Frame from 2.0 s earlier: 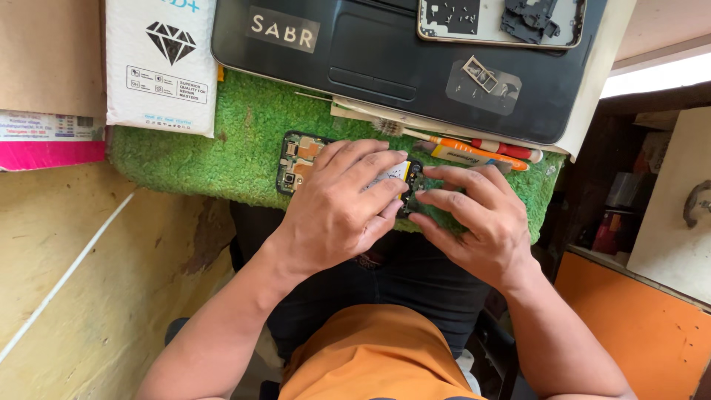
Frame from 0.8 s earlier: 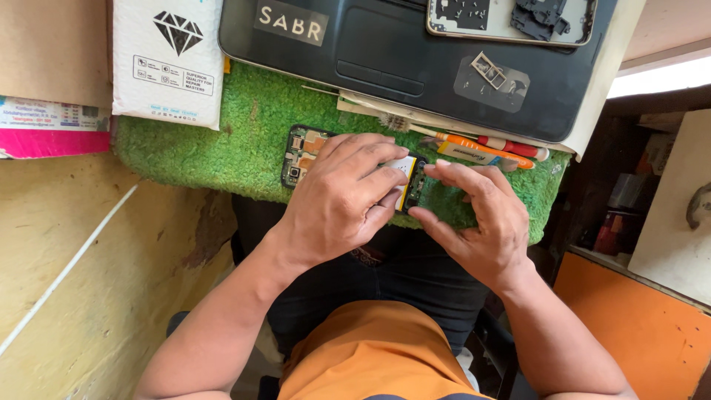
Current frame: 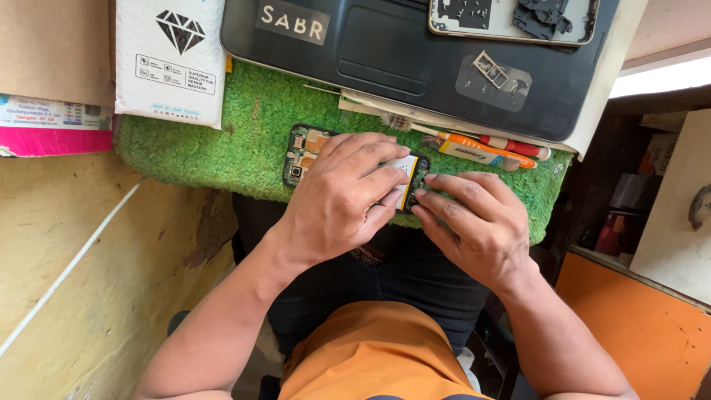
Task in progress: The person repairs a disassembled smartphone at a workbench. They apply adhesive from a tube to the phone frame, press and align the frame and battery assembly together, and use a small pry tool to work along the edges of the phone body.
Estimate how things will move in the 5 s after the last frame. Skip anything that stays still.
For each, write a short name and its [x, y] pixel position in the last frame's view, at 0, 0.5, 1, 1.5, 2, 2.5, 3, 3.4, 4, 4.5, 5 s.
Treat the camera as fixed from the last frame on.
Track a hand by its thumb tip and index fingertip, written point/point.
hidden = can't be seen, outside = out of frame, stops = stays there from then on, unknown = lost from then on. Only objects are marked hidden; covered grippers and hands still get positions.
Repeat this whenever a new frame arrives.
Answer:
opened smartphone with exposed battery: [357, 169] [357, 169] [358, 169] [357, 164] [364, 185] [365, 199] [369, 202] [374, 208] stops
left hand: [398, 194]/[402, 174] [396, 201]/[404, 173] [387, 218]/[404, 174] [392, 210]/[401, 177] [402, 236]/[400, 213] [387, 246]/[394, 236] [387, 248]/[392, 239] [386, 258]/[385, 248] [390, 261]/[389, 252] [383, 260]/[384, 250] [377, 260]/[382, 253]
right hand: [420, 204]/[424, 192] [419, 212]/[418, 195] [417, 211]/[420, 193] [417, 214]/[436, 173] [429, 203]/[454, 198] [417, 238]/[440, 245] [421, 245]/[457, 248] [421, 256]/[457, 265] [425, 254]/[464, 254] [416, 263]/[475, 254] [412, 263]/[481, 250]

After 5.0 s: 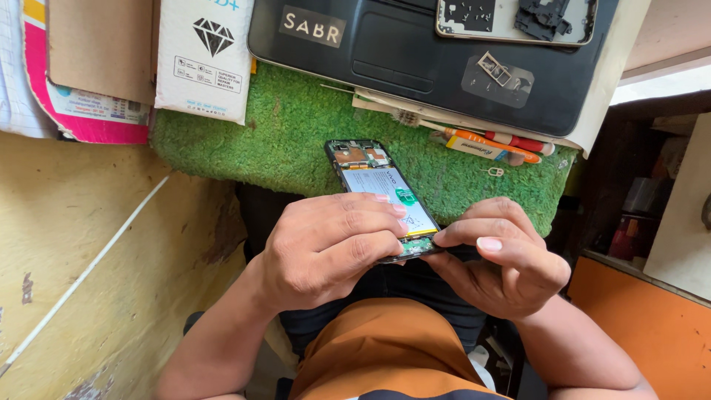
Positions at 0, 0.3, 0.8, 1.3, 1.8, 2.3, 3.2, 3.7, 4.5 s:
left hand: [388, 247]/[393, 238] [386, 252]/[392, 240] [389, 271]/[399, 259] [392, 275]/[402, 262] [383, 257]/[393, 250] [378, 266]/[388, 255] [379, 278]/[403, 259] [379, 279]/[401, 259] [389, 258]/[390, 250]
right hand: [422, 253]/[489, 234] [421, 257]/[485, 233] [421, 267]/[454, 201] [438, 252]/[473, 194] [451, 243]/[489, 187] [422, 263]/[460, 226] [421, 264]/[453, 250] [420, 267]/[461, 215] [418, 252]/[444, 248]

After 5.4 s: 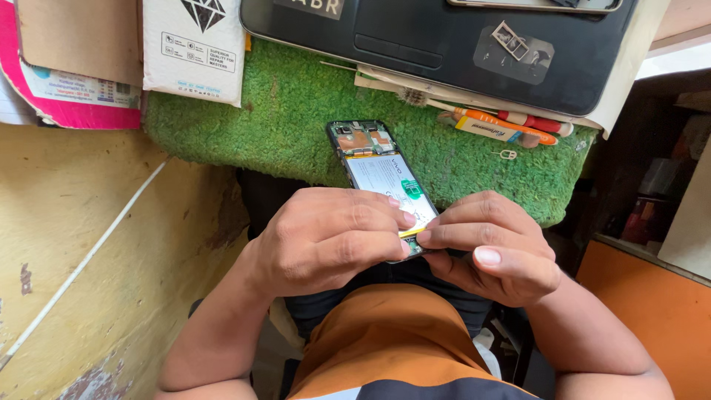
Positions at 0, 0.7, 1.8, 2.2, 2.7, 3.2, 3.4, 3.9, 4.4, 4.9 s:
opened smartphone with exposed battery: [384, 188] [396, 184] [424, 217] [428, 222] [427, 225] [425, 227] [427, 228] [429, 230] [429, 237] [429, 240]
left hand: [394, 248]/[398, 241] [411, 262]/[405, 256] [431, 207]/[421, 174] [433, 221]/[426, 165] [436, 223]/[427, 166] [434, 225]/[426, 174] [440, 225]/[427, 178] [440, 218]/[428, 183] [439, 219]/[428, 187] [438, 219]/[426, 189]
right hand: [424, 247]/[471, 241] [443, 232]/[439, 229] [489, 178]/[488, 155] [473, 185]/[483, 166] [471, 188]/[481, 179] [468, 196]/[480, 187] [468, 199]/[483, 190] [476, 200]/[483, 194] [466, 205]/[477, 197] [464, 208]/[480, 200]

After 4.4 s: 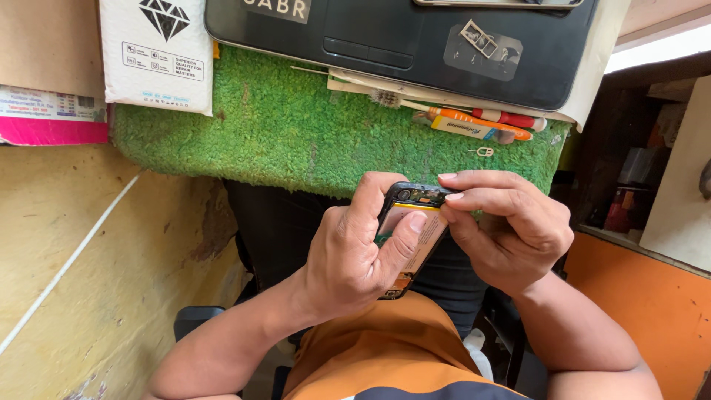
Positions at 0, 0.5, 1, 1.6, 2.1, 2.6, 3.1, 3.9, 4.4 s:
opened smartphone with exposed battery: [411, 237] [411, 239] [411, 242] [413, 220] [423, 207] [409, 219] [407, 217] [402, 210] [400, 208]
right hand: [447, 203]/[457, 194] [445, 206]/[460, 197] [445, 211]/[458, 200] [434, 205]/[437, 195] [428, 203]/[439, 198] [434, 195]/[448, 171] [436, 194]/[445, 188] [428, 205]/[432, 193] [428, 202]/[431, 190]

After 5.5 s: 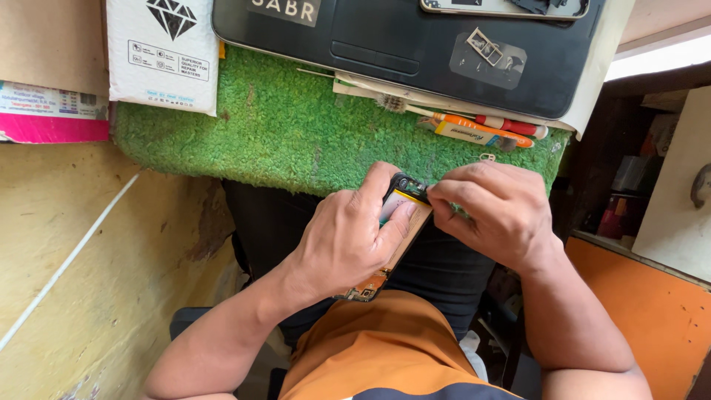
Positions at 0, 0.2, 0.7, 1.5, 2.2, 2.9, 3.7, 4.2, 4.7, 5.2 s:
opened smartphone with exposed battery: [392, 233] [398, 222] [399, 215] [397, 225] [398, 226] [403, 233] [419, 221] [423, 219] [436, 230] [449, 250]
left hand: [410, 208]/[395, 181] [416, 215]/[396, 189] [413, 210]/[397, 188] [398, 183]/[402, 181] [390, 180]/[392, 183] [402, 189]/[392, 198] [412, 208]/[403, 204] [417, 228]/[411, 210] [429, 244]/[421, 216] [441, 264]/[435, 229]
right hand: [433, 195]/[440, 191] [428, 202]/[434, 194] [436, 191]/[440, 190] [442, 189]/[438, 186] [435, 195]/[445, 177] [436, 202]/[446, 184] [436, 207]/[452, 194] [438, 214]/[453, 200] [443, 225]/[461, 212] [457, 243]/[477, 227]

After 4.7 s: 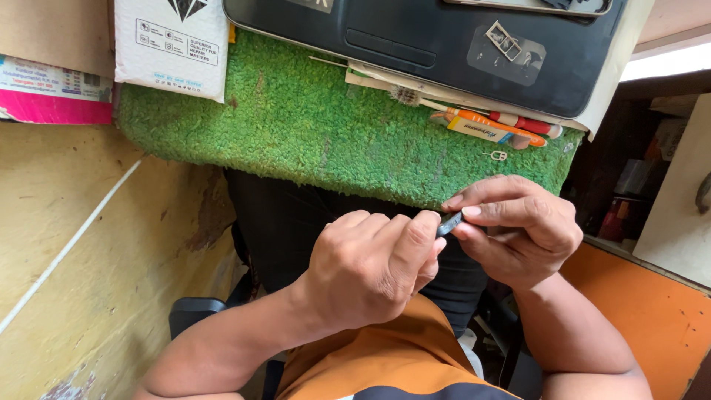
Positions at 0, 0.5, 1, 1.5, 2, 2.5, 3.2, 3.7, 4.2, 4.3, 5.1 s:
opened smartphone with exposed battery: [446, 228] [460, 248] [464, 260] [464, 261] [422, 239] [414, 245] [415, 249] [415, 252] [417, 251] [417, 251] [417, 244]
left hand: [439, 242]/[431, 212] [451, 262]/[447, 226] [444, 272]/[454, 239] [449, 276]/[452, 239] [412, 198]/[415, 191] [416, 201]/[417, 198] [426, 207]/[415, 206] [426, 208]/[415, 208] [408, 204]/[417, 209] [410, 203]/[418, 204] [442, 219]/[415, 213]
right hand: [452, 223]/[472, 210] [467, 242]/[489, 225] [468, 257]/[501, 243] [469, 263]/[496, 239] [486, 201]/[479, 197] [458, 210]/[475, 197] [454, 218]/[468, 203] [453, 220]/[463, 203] [454, 216]/[465, 202] [454, 214]/[465, 202] [460, 216]/[461, 211]

